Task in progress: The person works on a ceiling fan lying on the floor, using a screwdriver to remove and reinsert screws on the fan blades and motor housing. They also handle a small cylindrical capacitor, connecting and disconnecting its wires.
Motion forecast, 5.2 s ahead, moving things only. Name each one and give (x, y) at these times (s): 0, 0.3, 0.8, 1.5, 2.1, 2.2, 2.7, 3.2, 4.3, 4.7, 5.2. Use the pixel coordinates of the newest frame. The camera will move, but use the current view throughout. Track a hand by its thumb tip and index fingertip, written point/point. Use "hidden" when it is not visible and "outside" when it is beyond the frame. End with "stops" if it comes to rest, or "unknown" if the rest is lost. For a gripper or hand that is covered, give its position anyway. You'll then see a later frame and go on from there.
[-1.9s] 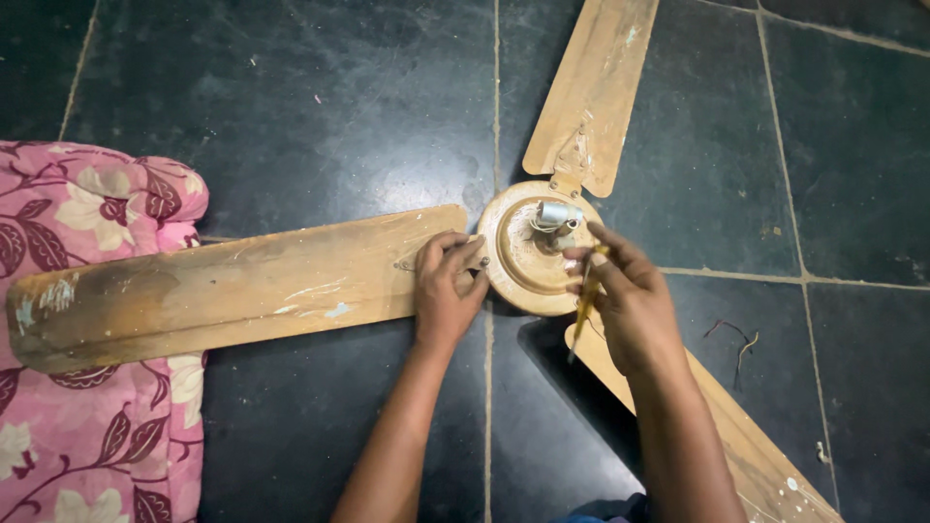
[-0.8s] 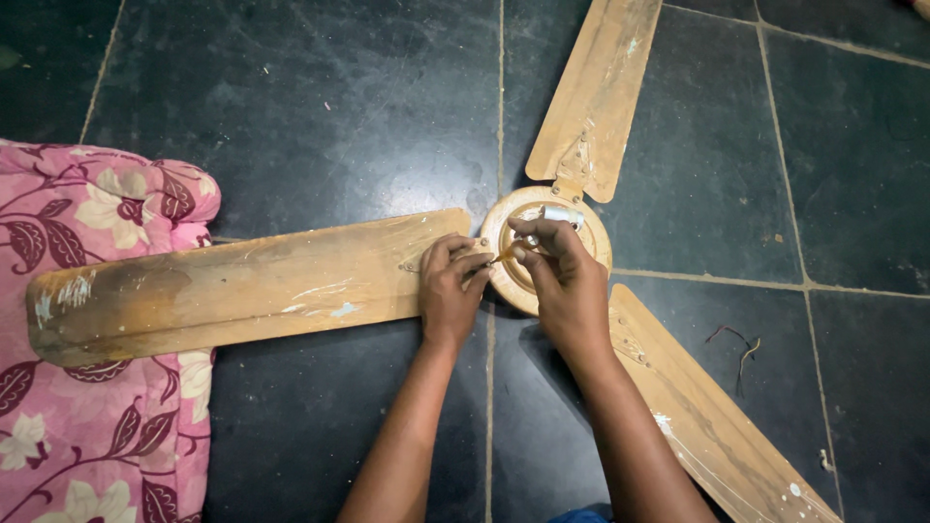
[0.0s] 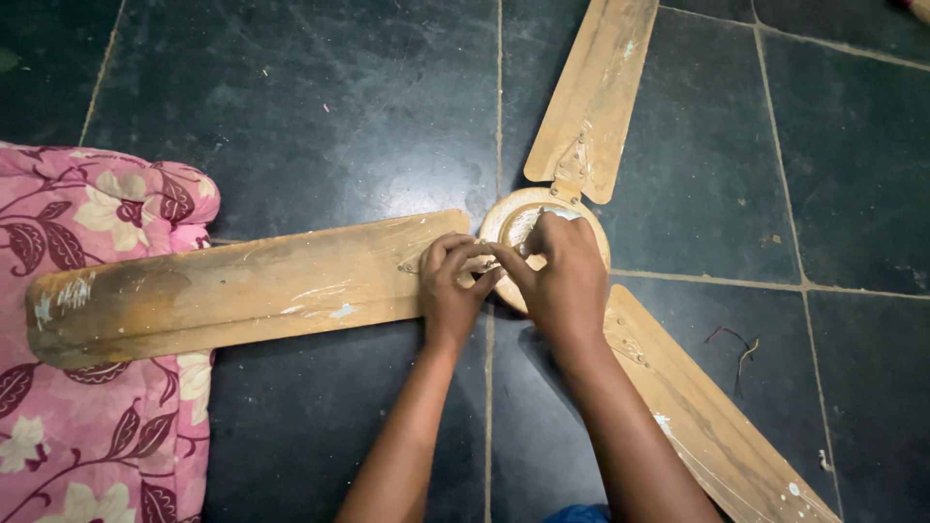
yellow-handled screwdriver: (493, 263) (496, 259) (506, 254) (497, 260) (505, 248) (509, 245) (495, 259) (505, 244) (515, 245) (506, 255) (497, 260)
left hand: (498, 271)/(484, 253) (494, 268)/(487, 261) (491, 272)/(481, 244) (519, 260)/(498, 233) (510, 257)/(502, 232) (503, 262)/(499, 221) (515, 254)/(499, 231) (511, 251)/(499, 211) (513, 254)/(504, 236) (505, 269)/(498, 229) (505, 259)/(497, 241)
right hand: (493, 246)/(536, 252) (490, 250)/(530, 238) (526, 244)/(523, 222) (496, 229)/(541, 250) (516, 252)/(509, 224) (511, 249)/(519, 228) (498, 232)/(537, 251) (514, 247)/(514, 222) (511, 258)/(514, 233) (511, 249)/(534, 242) (494, 242)/(534, 253)

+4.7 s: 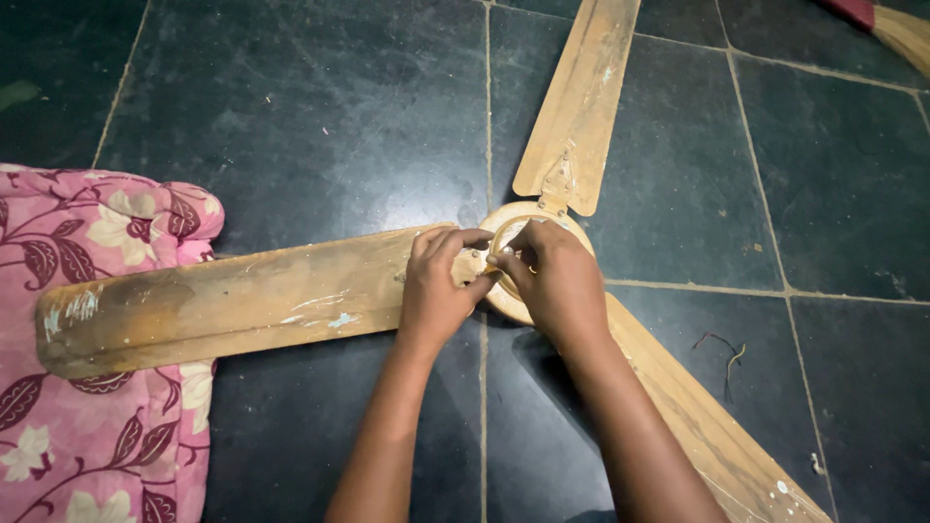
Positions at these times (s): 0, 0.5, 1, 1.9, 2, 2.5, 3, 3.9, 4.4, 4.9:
left hand: (494, 276)/(486, 238) (494, 267)/(486, 250) (503, 271)/(493, 240) (500, 266)/(493, 245) (500, 266)/(494, 243) (500, 274)/(494, 242) (507, 265)/(491, 251) (489, 302)/(473, 244) (491, 290)/(477, 248) (491, 277)/(484, 270)
right hand: (498, 256)/(519, 249) (482, 250)/(520, 259) (508, 257)/(514, 242) (499, 268)/(494, 246) (499, 265)/(495, 245) (494, 256)/(518, 253) (505, 264)/(498, 245) (479, 245)/(510, 240) (484, 240)/(517, 244) (490, 263)/(488, 239)

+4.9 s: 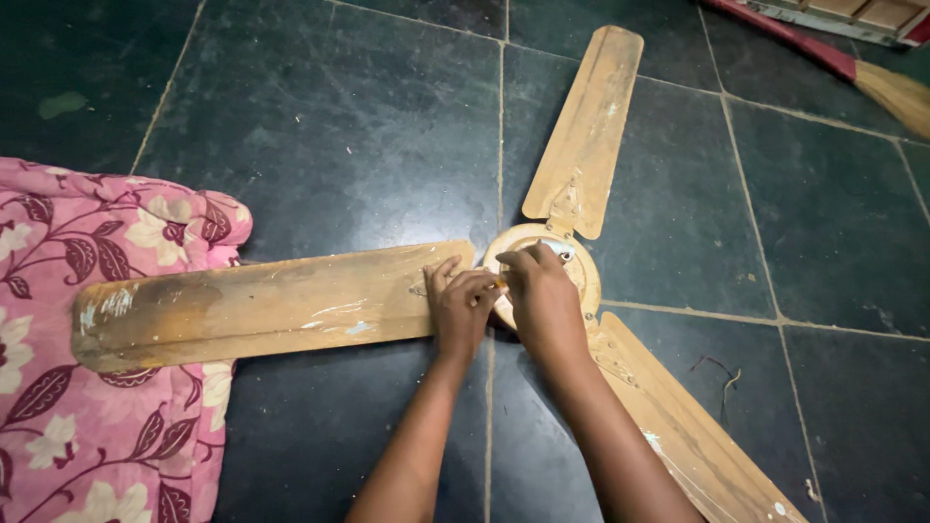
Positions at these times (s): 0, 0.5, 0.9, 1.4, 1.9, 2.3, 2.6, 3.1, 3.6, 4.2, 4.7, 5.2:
yellow-handled screwdriver: (500, 282) (502, 277) (499, 274) (500, 272) (465, 266) (466, 266) (464, 267) (474, 246) (470, 261) (510, 269) (496, 290) hidden
left hand: (502, 291)/(496, 284) (500, 293)/(494, 278) (500, 294)/(493, 279) (504, 280)/(494, 267) (479, 277)/(471, 261) (480, 279)/(471, 263) (479, 282)/(465, 270) (485, 267)/(471, 256) (481, 279)/(473, 262) (509, 287)/(507, 270) (502, 334)/(483, 253) (499, 330)/(472, 254)
right hand: (506, 275)/(505, 253) (505, 256)/(513, 247) (504, 251)/(516, 244) (498, 257)/(518, 253) (746, 282)/(757, 252) (586, 292)/(588, 273) (547, 288)/(546, 270) (555, 232)/(554, 216) (609, 288)/(607, 271) (537, 255)/(538, 237) (519, 287)/(523, 285) (493, 304)/(492, 286)

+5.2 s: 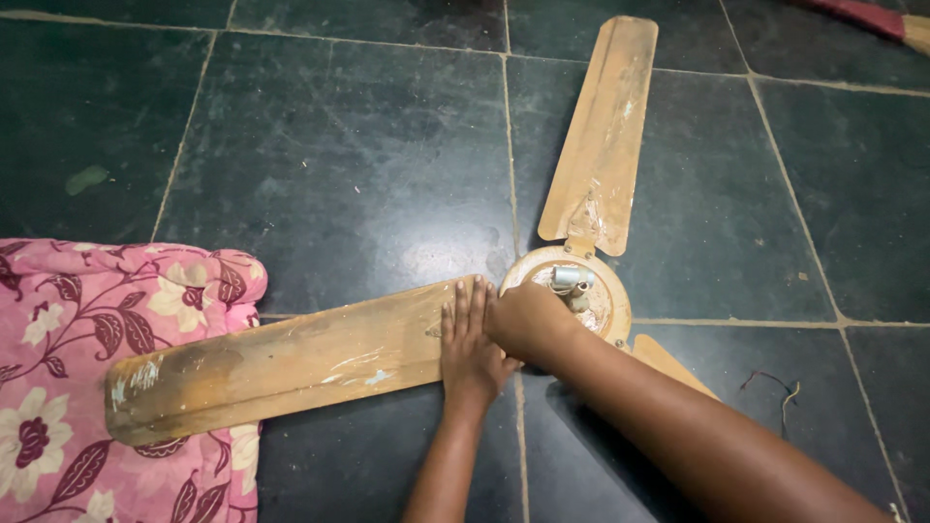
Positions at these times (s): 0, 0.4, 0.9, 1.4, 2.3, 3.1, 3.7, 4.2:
yellow-handled screwdriver: hidden hidden hidden hidden (623, 291) (606, 350) (582, 370) (573, 376)
left hand: (524, 360)/(488, 284) (519, 357)/(487, 286) (510, 357)/(488, 285) (509, 358)/(489, 286) (511, 356)/(491, 285) (507, 342)/(496, 289) (511, 299)/(505, 298) (461, 302)/(456, 277)
right hand: (514, 335)/(512, 316) (508, 323)/(508, 309) (517, 326)/(521, 313) (532, 317)/(545, 308) (626, 303)/(620, 289) (616, 380)/(623, 358) (593, 393)/(595, 369) (590, 399)/(592, 375)

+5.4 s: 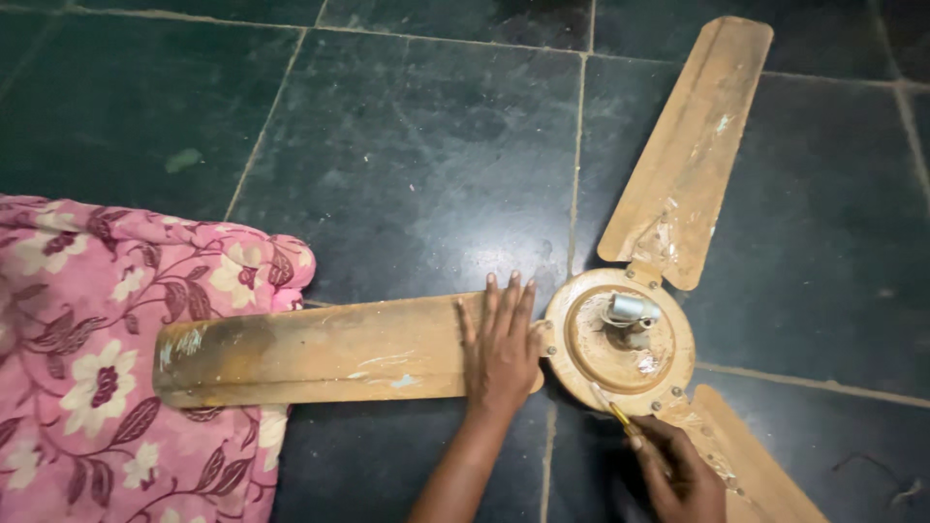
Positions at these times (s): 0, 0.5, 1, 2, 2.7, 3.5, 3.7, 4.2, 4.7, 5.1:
yellow-handled screwdriver: (620, 417) (622, 389) (555, 324) (550, 326) hidden hidden (549, 323) (572, 353) (565, 356) (552, 354)
right hand: (638, 444)/(641, 420) (635, 421)/(637, 391) (573, 344)/(561, 325) (577, 343)/(567, 330) (549, 315)/(556, 316) (565, 315)/(567, 313) (573, 332)/(571, 330) (581, 363)/(576, 350) (579, 371)/(572, 357) (572, 373)/(577, 372)

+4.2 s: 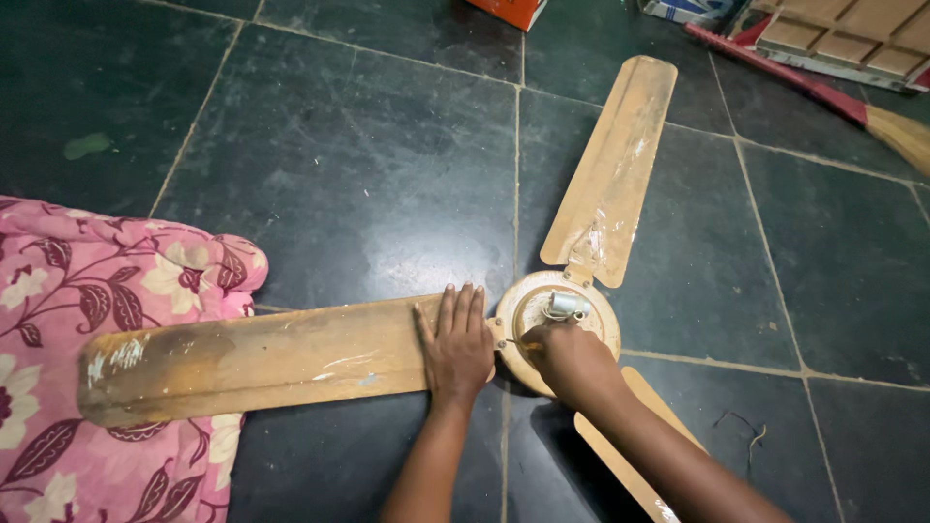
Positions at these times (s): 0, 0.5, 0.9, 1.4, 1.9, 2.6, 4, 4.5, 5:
yellow-handled screwdriver: (523, 344) (517, 347) (505, 347) (504, 346) (504, 345) (515, 350) (667, 388) (669, 385) (677, 388)
left hand: (486, 325)/(477, 291) (484, 323)/(477, 290) (486, 324)/(477, 289) (479, 332)/(475, 289) (480, 324)/(474, 289) (480, 321)/(472, 287) (514, 318)/(511, 274) (649, 369)/(648, 338) (701, 384)/(671, 362)
right hand: (532, 352)/(526, 342) (530, 360)/(523, 348) (523, 362)/(527, 362) (505, 338)/(511, 338) (514, 355)/(524, 358) (527, 363)/(525, 352) (672, 400)/(688, 376) (670, 396)/(680, 371) (669, 400)/(684, 369)

